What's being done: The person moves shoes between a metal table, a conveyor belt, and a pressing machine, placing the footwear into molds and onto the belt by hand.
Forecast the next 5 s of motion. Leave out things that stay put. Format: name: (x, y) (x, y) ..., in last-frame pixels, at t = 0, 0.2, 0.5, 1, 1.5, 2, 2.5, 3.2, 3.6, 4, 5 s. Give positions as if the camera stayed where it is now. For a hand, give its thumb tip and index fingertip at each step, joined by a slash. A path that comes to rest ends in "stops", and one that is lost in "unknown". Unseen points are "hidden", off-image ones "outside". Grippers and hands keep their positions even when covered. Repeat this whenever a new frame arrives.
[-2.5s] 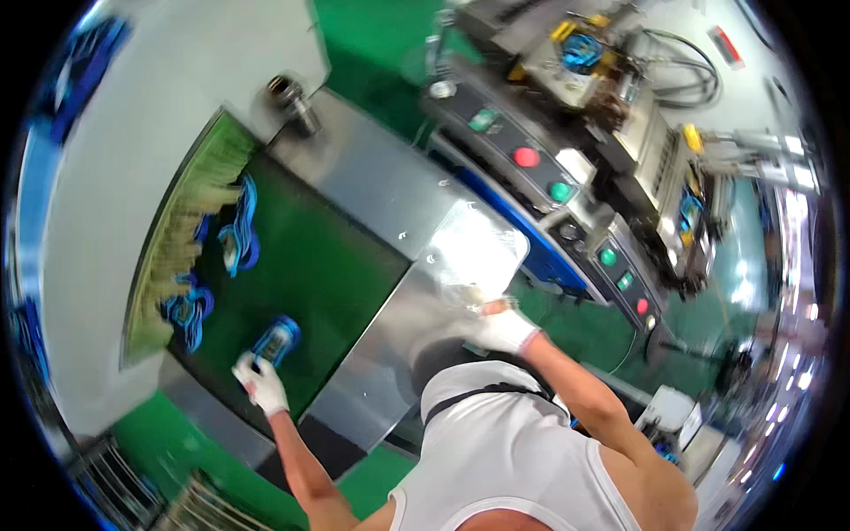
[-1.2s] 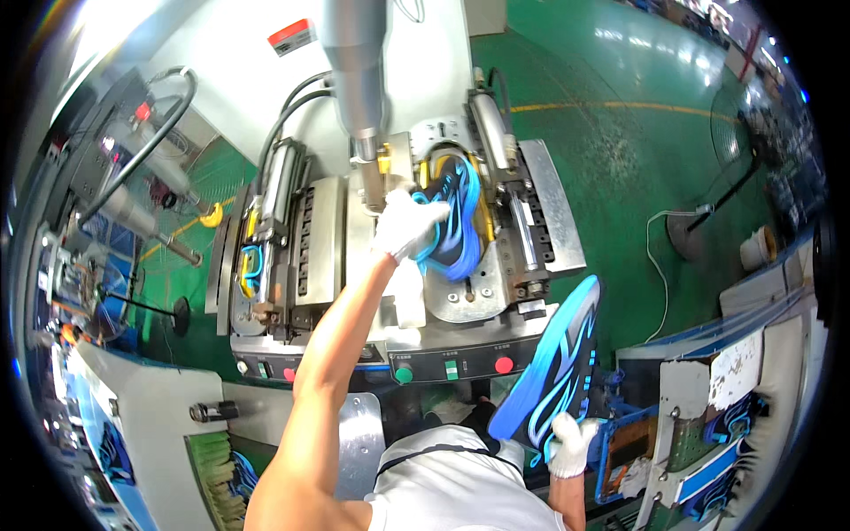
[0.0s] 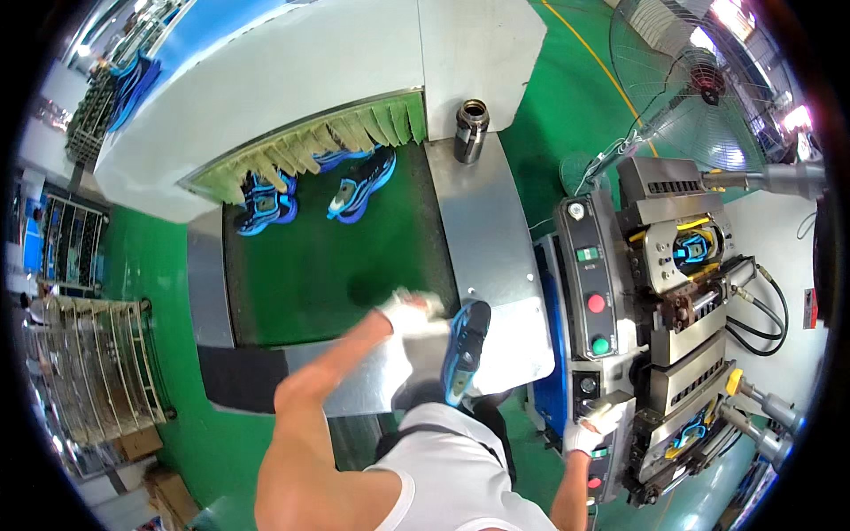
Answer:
black and blue sneaker: (692, 250) (692, 250) (692, 250) (692, 250) (686, 250) (705, 239) (391, 322) (407, 336) (417, 338) (412, 355) (412, 355)
black and blue sneaker: (361, 186) (362, 184) (381, 207) (550, 339) (670, 421) (677, 359) (690, 245) (687, 250) (704, 241) stops
black and blue sneaker: hidden hidden hidden hidden hidden hidden hidden (272, 217) (272, 217) (272, 217) (580, 355)
left hand: (443, 322)/(437, 297) (372, 176)/(354, 157) (383, 214)/(369, 194) (527, 343)/(545, 310) (690, 258)/(694, 225) (698, 244)/(699, 202) (388, 333)/(362, 315) (417, 360)/(380, 340) (433, 367)/(407, 343) (281, 243)/(255, 241) (572, 457)/(591, 452)
right hand: (574, 420)/(612, 405) (576, 438)/(614, 423) (530, 458)/(556, 451) (563, 376)/(547, 351) (665, 459)/(675, 423) (669, 387)/(673, 374) (681, 242)/(679, 244) (692, 229)/(691, 233) (584, 351)/(613, 321) (513, 378)/(519, 353) (542, 431)/(580, 414)

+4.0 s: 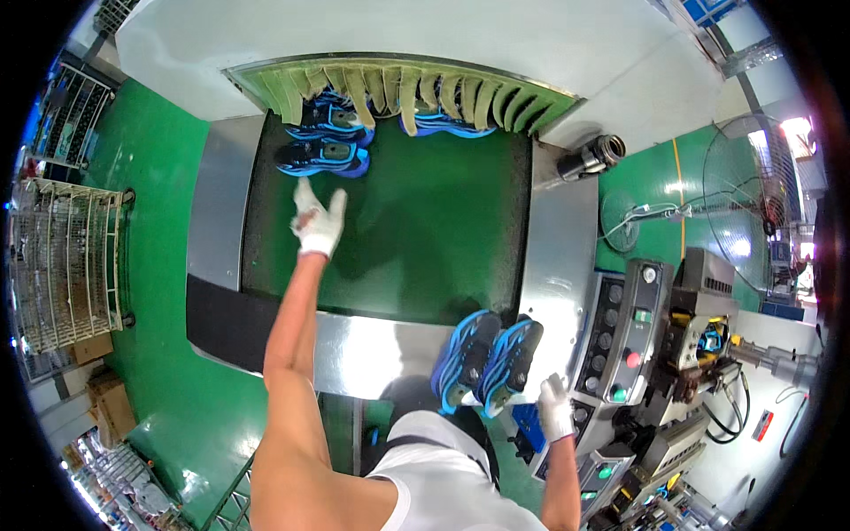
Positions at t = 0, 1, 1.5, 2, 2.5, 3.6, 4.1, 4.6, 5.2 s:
black and blue sneaker: (323, 158) (617, 413) (555, 518) (573, 509) (554, 529) (582, 510) (579, 523) outside outside
left hand: (342, 192)/(304, 178) (594, 486)/(610, 485) (629, 498)/(644, 490) (638, 480)/(651, 470) (633, 477)/(644, 469) (589, 504)/(602, 498) (644, 505)/(662, 490) (643, 482)/(654, 467) (646, 478)/(649, 471)
right hand: (537, 398)/(550, 378) (571, 460)/(598, 449) outside outside/(564, 530) outside outside/(562, 517) outside outside outside

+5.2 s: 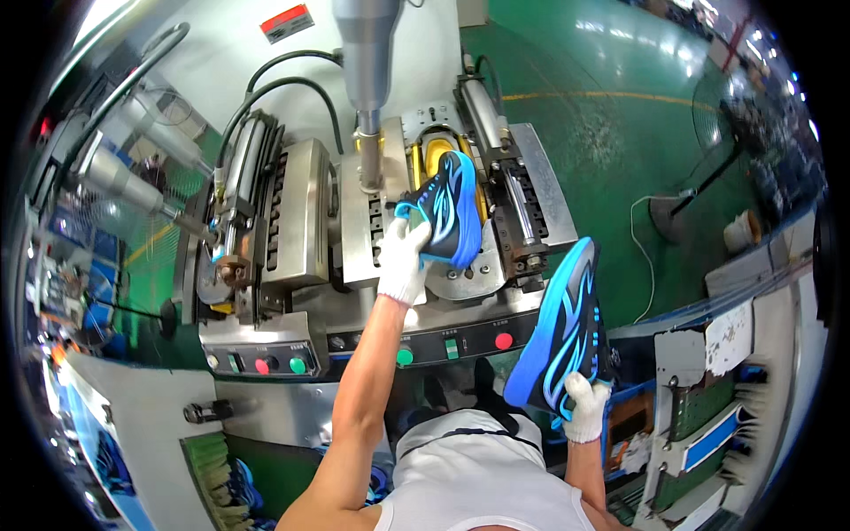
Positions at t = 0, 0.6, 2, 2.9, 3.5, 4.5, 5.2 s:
black and blue sneaker: (448, 210) (355, 450) (386, 437) (699, 473) hidden hidden hidden
black and blue sneaker: hidden hidden (349, 453) (728, 388) hidden hidden hidden
black and blue sneaker: (219, 246) (219, 246) (219, 246) (219, 246) (219, 246) (219, 246) (246, 243)
black and blue sneaker: (560, 332) (437, 189) (450, 172) stops
black and blue sneaker: hidden (246, 485) (246, 485) (246, 485) (246, 485) (275, 482) (316, 344)
left hand: (422, 226)/(420, 214) (357, 483)/(334, 476) (361, 469)/(332, 453) (719, 406)/(732, 379) (364, 429)/(357, 429) (287, 485)/(281, 484) (245, 251)/(229, 233)
right hand: (570, 376)/(575, 358) (438, 190)/(454, 188) (397, 448)/(413, 454) (708, 472)/(713, 486) (510, 419)/(513, 392) (390, 436)/(398, 416) (396, 351)/(364, 330)

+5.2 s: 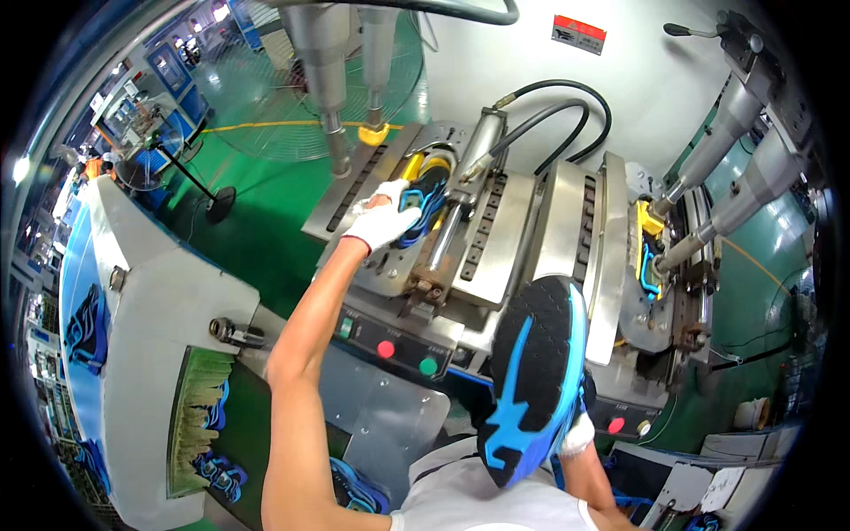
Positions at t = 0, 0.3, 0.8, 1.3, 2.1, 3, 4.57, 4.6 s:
black and blue sneaker: (421, 206) (417, 205) (290, 340) (319, 521) (338, 506) stops
black and blue sneaker: (648, 265) (648, 265) (648, 265) (648, 265) hidden hidden (612, 268) (609, 267)
black and blue sneaker: (534, 378) (548, 364) (400, 212) (432, 186) (409, 217) (407, 183) stops
black and blue sneaker: (228, 481) (228, 481) (228, 481) (228, 481) (228, 481) (240, 487) (637, 461) (635, 464)
left hand: (419, 214)/(403, 182) (423, 200)/(401, 180) (289, 365)/(256, 343) (321, 530)/outside (355, 506)/(346, 516) (236, 488)/(235, 487) (625, 280)/(608, 256) (618, 279)/(604, 254)
right hand: (579, 407)/(551, 374) (569, 425)/(589, 374) (412, 197)/(404, 197) (424, 187)/(431, 187) (395, 226)/(409, 196) (435, 440)/(428, 407) (614, 496)/(620, 494) (611, 500)/(619, 494)

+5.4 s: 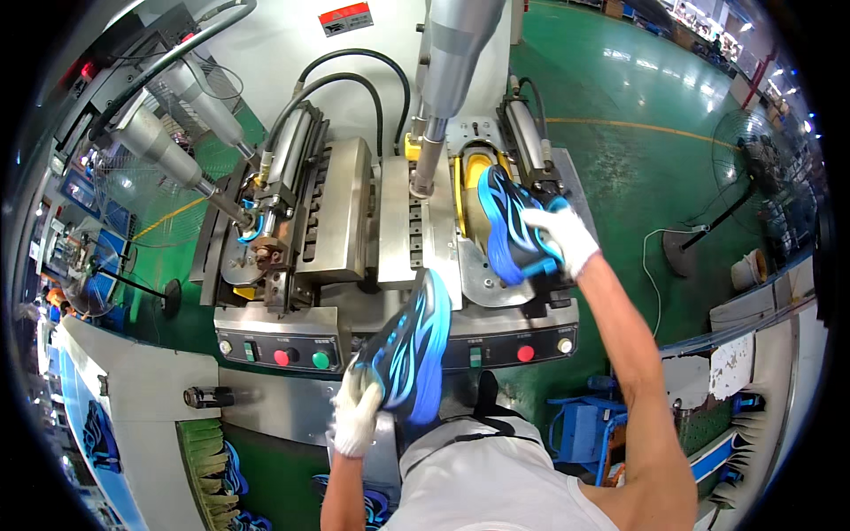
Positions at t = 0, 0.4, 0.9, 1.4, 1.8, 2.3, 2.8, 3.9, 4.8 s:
black and blue sneaker: (338, 496) (338, 496) (338, 496) (339, 495) (343, 475) (515, 447) (715, 431) hidden hidden
black and blue sneaker: (409, 348) (341, 483) (347, 463) (338, 466) (356, 459) (559, 458) (679, 506) hidden hidden
black and blue sneaker: (518, 226) (498, 207) (488, 200) stops
black and blue sneaker: (234, 470) (234, 470) (234, 470) (234, 470) (234, 470) hidden hidden (231, 470) (311, 448)
left hand: (377, 386)/(367, 356) (348, 502)/(330, 510) (362, 462)/(345, 457) (352, 503)/(327, 507) (352, 485)/(327, 484) (497, 484)/(495, 446) (705, 452)/(721, 423) (212, 469)/(205, 468) (305, 472)/(294, 452)
right hand: (527, 213)/(525, 208) (486, 177)/(498, 168) (429, 350)/(427, 301) (367, 483)/(350, 453) (366, 470)/(385, 457) (547, 488)/(557, 473) (679, 506)/(680, 518) (493, 414)/(503, 398) (343, 440)/(354, 437)

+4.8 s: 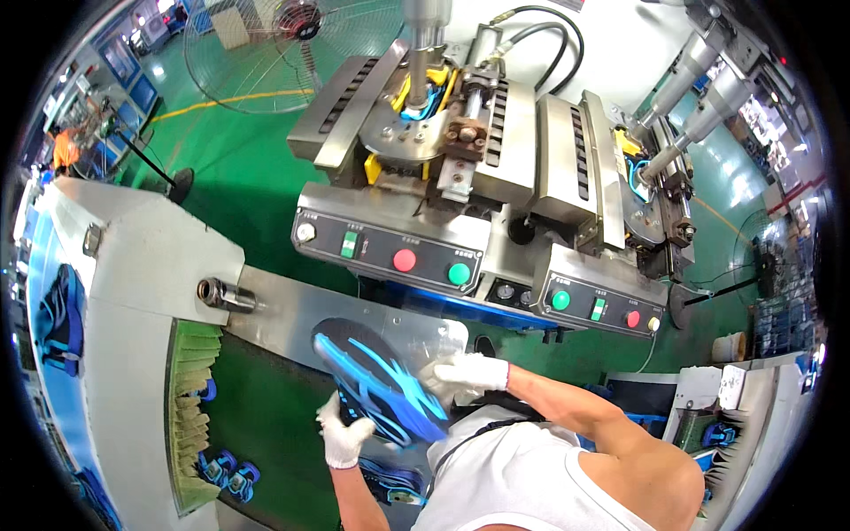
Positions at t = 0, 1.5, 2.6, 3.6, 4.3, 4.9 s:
black and blue sneaker: (422, 101) (421, 118) (369, 420) (319, 364) (308, 351) (308, 351)
black and blue sneaker: (379, 385) (549, 265) (414, 134) (417, 108) stops
black and blue sneaker: (243, 482) (243, 482) (243, 482) (243, 482) (259, 486) (381, 392)
left hand: (373, 415)/(356, 388) (421, 108)/(407, 90) (402, 416)/(367, 422) (329, 338)/(324, 344) (246, 486)/(246, 489) (330, 373)/(349, 376)
right hand: (431, 378)/(426, 379) (578, 306)/(564, 281) (394, 125)/(398, 127) (474, 369)/(472, 328) (493, 371)/(491, 343) (412, 438)/(393, 379)

